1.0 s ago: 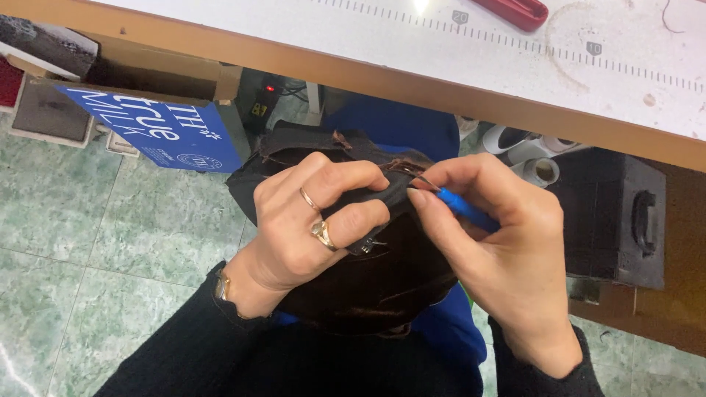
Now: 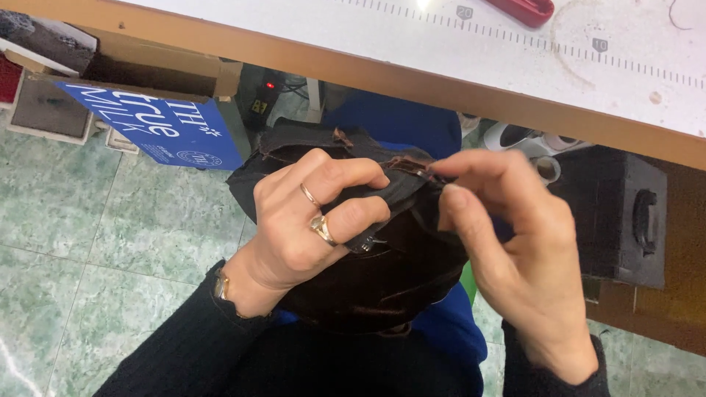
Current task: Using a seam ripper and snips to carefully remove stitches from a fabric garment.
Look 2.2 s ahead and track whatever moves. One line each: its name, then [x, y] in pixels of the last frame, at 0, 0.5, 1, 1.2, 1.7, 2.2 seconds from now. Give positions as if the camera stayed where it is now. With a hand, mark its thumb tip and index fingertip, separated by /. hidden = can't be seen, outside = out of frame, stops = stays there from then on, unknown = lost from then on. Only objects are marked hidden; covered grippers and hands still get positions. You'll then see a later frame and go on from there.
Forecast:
blue-handled seam ripper: [463, 200] [455, 215] [452, 214] [454, 215] [455, 220] [454, 221]
left hand: [373, 181]/[382, 208] [385, 188]/[383, 208] [384, 189]/[383, 208] [383, 194]/[382, 206] [384, 192]/[379, 206] [378, 192]/[378, 210]
right hand: [450, 190]/[443, 174] [436, 204]/[423, 191] [432, 200]/[419, 191] stops

